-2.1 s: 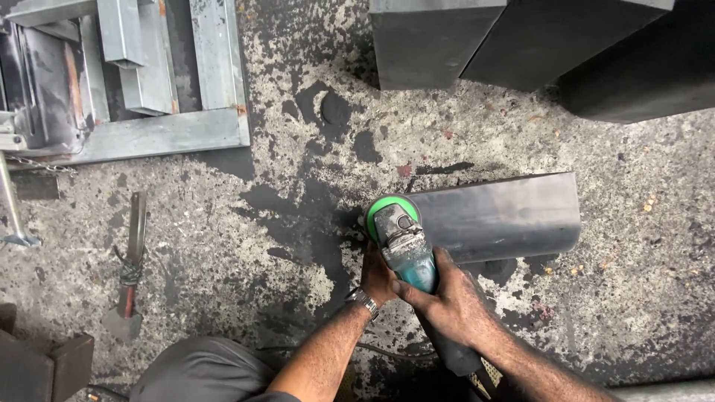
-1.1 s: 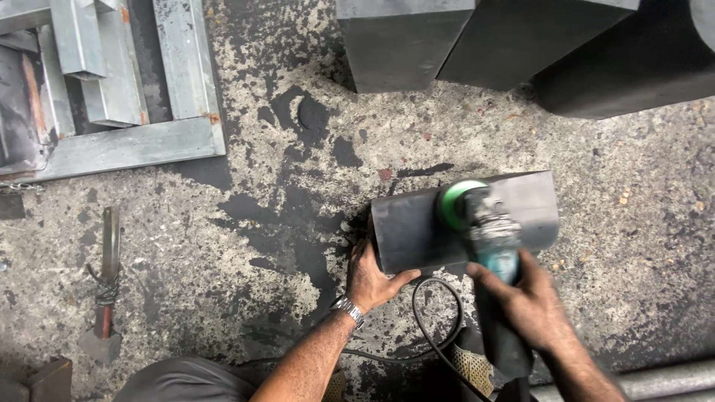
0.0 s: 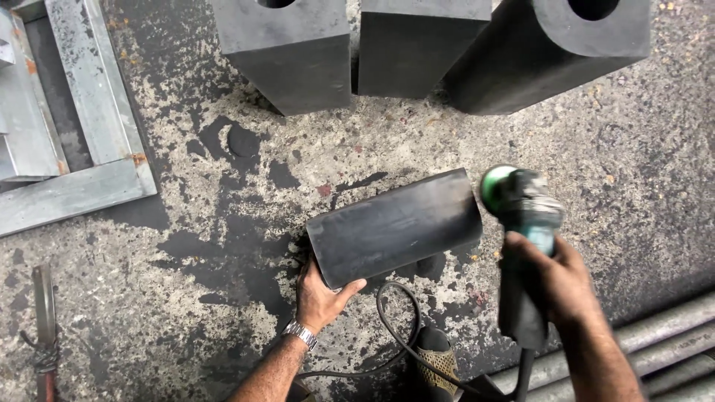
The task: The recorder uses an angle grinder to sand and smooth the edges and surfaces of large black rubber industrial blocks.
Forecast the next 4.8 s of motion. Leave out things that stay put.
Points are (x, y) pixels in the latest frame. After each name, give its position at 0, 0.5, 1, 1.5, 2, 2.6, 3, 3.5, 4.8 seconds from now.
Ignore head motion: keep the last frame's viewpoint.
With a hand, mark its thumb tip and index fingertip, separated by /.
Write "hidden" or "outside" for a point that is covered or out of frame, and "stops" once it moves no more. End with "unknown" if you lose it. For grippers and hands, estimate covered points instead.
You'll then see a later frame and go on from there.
teal angle grinder with green disc: (527, 246) (569, 292) (595, 294) (580, 301) (579, 318) (537, 360) (479, 382) (459, 383) (460, 373)
black D-shaped rubber block: (394, 227) (399, 227) (420, 271) (430, 273) (415, 227) (432, 231) (442, 238) (440, 236) (436, 237)
left hand: (363, 284)/(330, 250) (308, 218)/(310, 217) (385, 292)/(349, 245) (397, 332)/(392, 244) (383, 266)/(379, 207) (429, 269)/(420, 232) (429, 257)/(425, 238) stops
right hand: (514, 242)/(522, 239) (564, 287)/(560, 282) (593, 288)/(595, 280) (570, 293)/(572, 285) (569, 312)/(567, 304) (525, 374)/(533, 352) (460, 400)/(479, 356) (442, 400)/(464, 356) (445, 394)/(460, 351)

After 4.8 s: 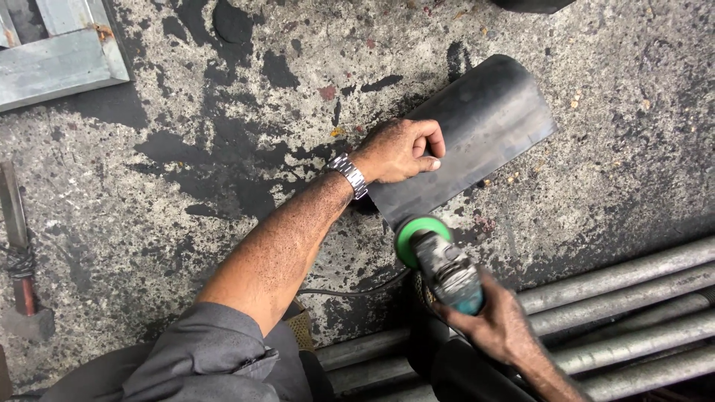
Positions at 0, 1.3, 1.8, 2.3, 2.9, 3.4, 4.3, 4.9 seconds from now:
teal angle grinder with green disc: (458, 293) (547, 228) (645, 212) (604, 247) (593, 239) (593, 223) (614, 215) hidden
black D-shaped rubber block: (461, 136) (474, 125) (475, 120) (475, 120) (475, 120) (475, 120) (473, 120) (456, 134)
left hand: (436, 169)/(434, 156) (439, 158)/(435, 147) (488, 199)/(474, 188) (524, 314)/(536, 267) (555, 258)/(559, 268) (511, 211)/(500, 210) (365, 140)/(364, 151) (358, 163)/(371, 154)
right hand: (442, 310)/(459, 273) (523, 242)/(540, 225) (643, 201)/(620, 196) (637, 222)/(595, 210) (608, 243)/(570, 221) (566, 217)/(591, 232) (571, 169)/(602, 169) (521, 87)/(552, 62)

